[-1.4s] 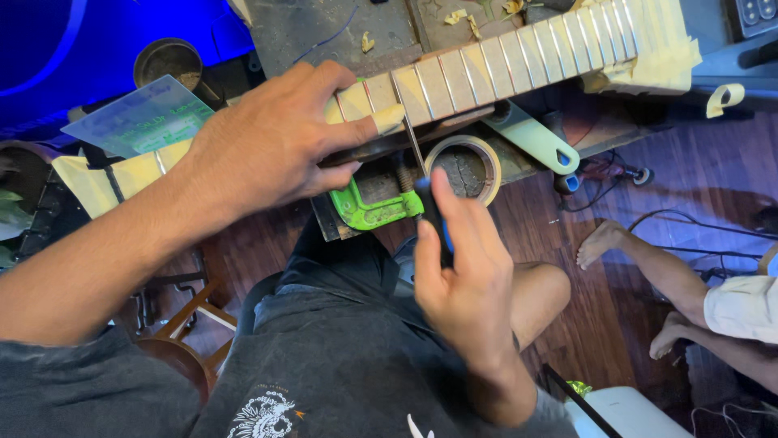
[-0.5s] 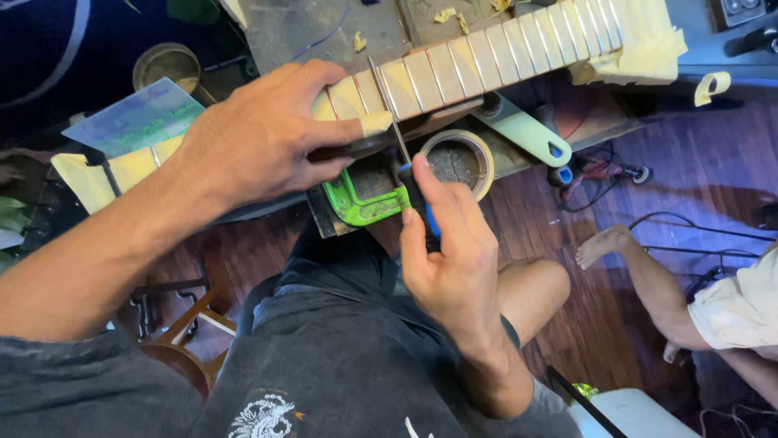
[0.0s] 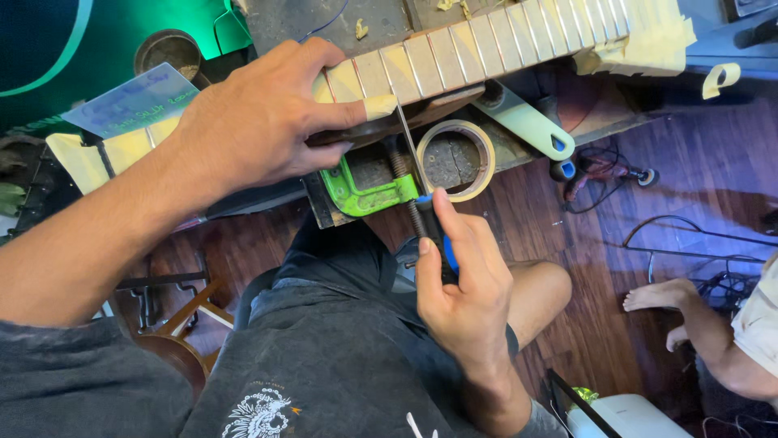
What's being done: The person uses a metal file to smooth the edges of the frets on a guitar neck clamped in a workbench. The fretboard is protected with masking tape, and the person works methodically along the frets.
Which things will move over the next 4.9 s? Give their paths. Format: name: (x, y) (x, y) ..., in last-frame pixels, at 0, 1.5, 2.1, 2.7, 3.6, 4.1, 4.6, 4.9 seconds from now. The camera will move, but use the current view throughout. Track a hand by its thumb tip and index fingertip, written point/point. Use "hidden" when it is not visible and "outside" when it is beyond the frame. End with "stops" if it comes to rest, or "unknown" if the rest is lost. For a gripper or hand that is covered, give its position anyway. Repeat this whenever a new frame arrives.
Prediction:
metal file with blue and black handle: (424, 195) (407, 141) (403, 129) (418, 189) (463, 159) (462, 180) (434, 181) (433, 182)
left hand: (338, 150)/(362, 113) (340, 157)/(356, 108) (341, 157)/(362, 104) (340, 156)/(362, 107) (352, 146)/(353, 78) (354, 142)/(360, 142) (350, 136)/(345, 117) (351, 127)/(347, 118)
right hand: (431, 238)/(441, 194) (407, 214)/(409, 147) (407, 216)/(399, 133) (423, 239)/(430, 186) (468, 213)/(485, 156) (472, 229)/(480, 173) (453, 222)/(453, 171) (450, 222)/(448, 174)

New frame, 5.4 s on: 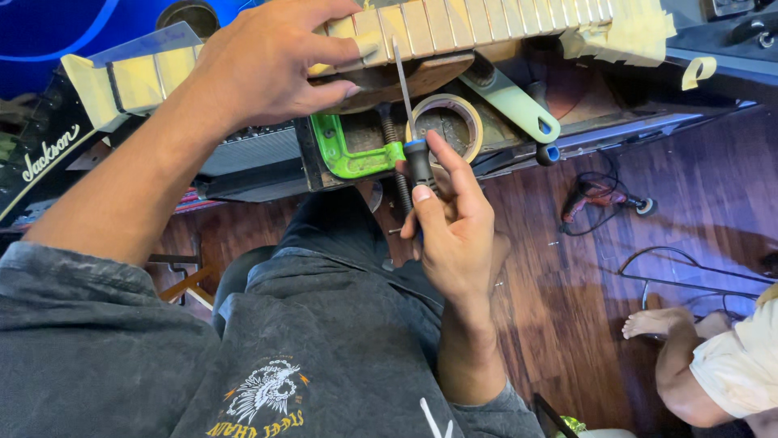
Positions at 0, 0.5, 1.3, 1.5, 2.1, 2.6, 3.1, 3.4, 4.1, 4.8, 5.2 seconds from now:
metal file with blue and black handle: (415, 141) (406, 125) (415, 107) (411, 127) (414, 131) (413, 131) (416, 140) (412, 131) (402, 79) (403, 90) (407, 112)
left hand: (349, 86)/(344, 66) (353, 91)/(357, 85) (354, 91)/(343, 77) (360, 85)/(349, 86) (357, 89)/(356, 77) (356, 96)/(361, 79) (359, 98)/(347, 75) (355, 99)/(348, 74) stops
right hand: (418, 188)/(431, 134) (411, 167)/(420, 119) (422, 151)/(433, 103) (416, 173)/(428, 123) (416, 176)/(429, 129) (424, 177)/(434, 127) (427, 182)/(433, 131) (425, 174)/(430, 126) (410, 125)/(421, 77) (409, 134)/(419, 87) (412, 156)/(422, 109)

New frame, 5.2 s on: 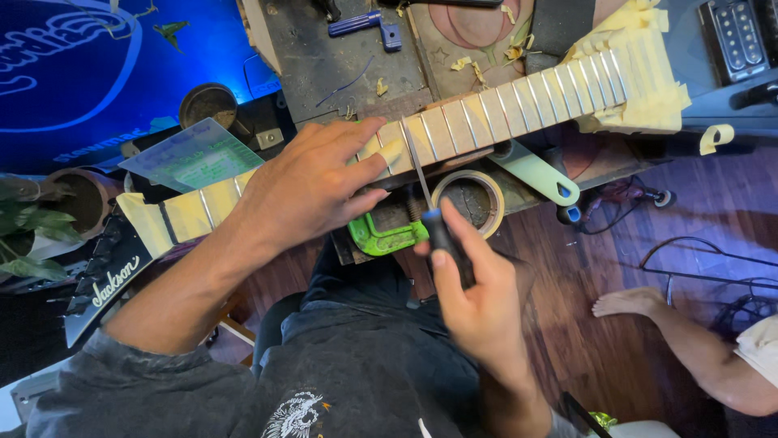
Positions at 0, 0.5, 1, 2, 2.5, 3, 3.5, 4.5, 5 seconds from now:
metal file with blue and black handle: (430, 209) (431, 182) (468, 233) (447, 290) (433, 296) (422, 276) (436, 275) (395, 290) (400, 295)
left hand: (382, 193)/(371, 169) (384, 192)/(379, 139) (385, 233)/(379, 220) (370, 187)/(349, 154) (370, 187)/(352, 150) (372, 187)/(349, 153) (378, 194)/(350, 151) (386, 188)/(356, 104) (386, 185)/(356, 98)
right hand: (439, 253)/(444, 203) (440, 226)/(445, 173) (470, 280)/(486, 230) (447, 338)/(466, 286) (433, 342)/(452, 291) (423, 321)/(440, 273) (439, 318)/(452, 273) (403, 334)/(413, 282) (405, 340)/(417, 288)

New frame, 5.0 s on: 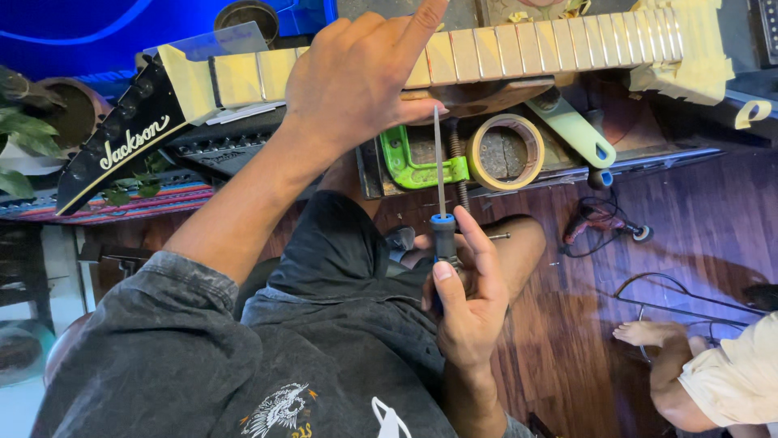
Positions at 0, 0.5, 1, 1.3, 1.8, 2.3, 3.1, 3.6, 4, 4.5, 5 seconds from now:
metal file with blue and black handle: (442, 215) (443, 207) (439, 182) (420, 175) (419, 163) (424, 164) (411, 97) (414, 167) (416, 130) (409, 99) (417, 152)
right hand: (443, 262)/(460, 212) (440, 254)/(463, 205) (437, 237)/(463, 185) (424, 227)/(446, 175) (422, 210)/(435, 160) (429, 210)/(443, 159) (423, 155)/(436, 108) (413, 223)/(425, 169) (409, 213)/(409, 140) (401, 189)/(410, 110) (411, 208)/(423, 139)

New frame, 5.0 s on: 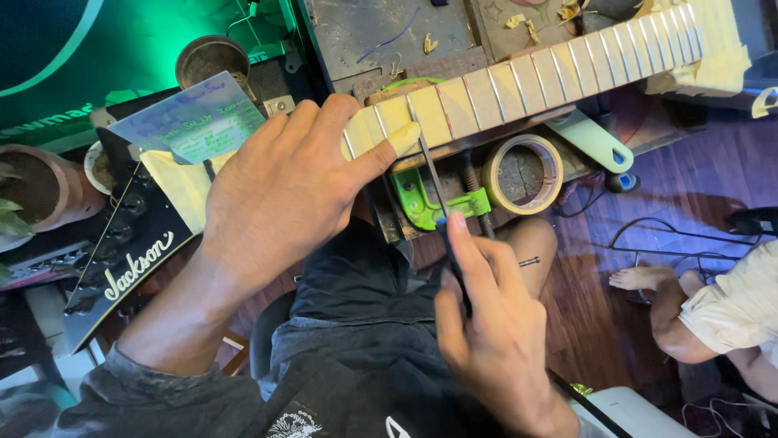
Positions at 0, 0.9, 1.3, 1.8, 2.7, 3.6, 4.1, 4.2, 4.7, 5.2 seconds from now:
metal file with blue and black handle: (446, 217) (433, 171) (448, 221) (431, 168) (448, 230) (446, 210) (457, 202) (449, 212) (448, 220) (455, 231)
left hand: (331, 188)/(381, 145) (335, 187)/(380, 148) (348, 185)/(384, 148) (345, 188)/(384, 143) (340, 179)/(389, 143) (345, 198)/(384, 147) (366, 183)/(386, 153) (360, 177)/(390, 153) (361, 198)/(387, 152) (340, 200)/(385, 152)
right hand: (447, 273)/(453, 207) (442, 236)/(453, 174) (455, 276)/(464, 220) (441, 233)/(451, 170) (450, 293)/(448, 230) (452, 260)/(464, 205) (468, 257)/(477, 200) (465, 267)/(470, 211) (459, 269)/(466, 214) (468, 280)/(473, 225)

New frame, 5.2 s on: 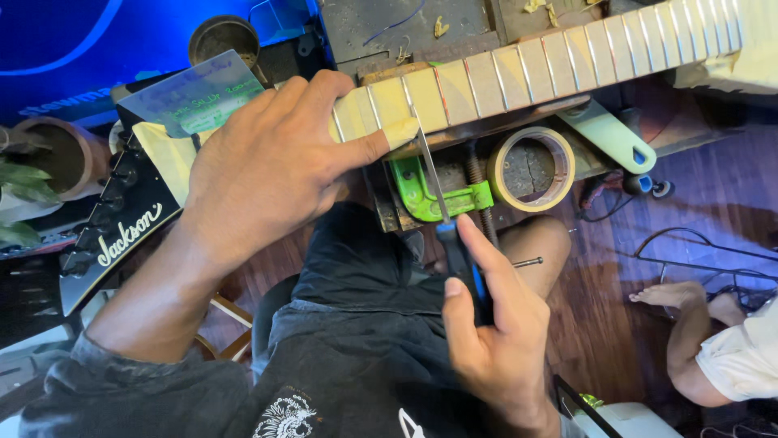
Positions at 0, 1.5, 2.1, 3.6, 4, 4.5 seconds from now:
metal file with blue and black handle: (445, 221) (487, 284) (425, 226) (413, 223) (405, 159) (409, 175)
left hand: (335, 184)/(381, 136) (361, 149)/(350, 88) (357, 153)/(348, 105) (334, 168)/(356, 146) (333, 162)/(355, 146) (341, 160)/(351, 148)
right hand: (455, 273)/(464, 216) (492, 335)/(508, 285) (434, 278)/(445, 221) (425, 273)/(433, 216) (420, 215)/(424, 150) (421, 229)/(432, 171)

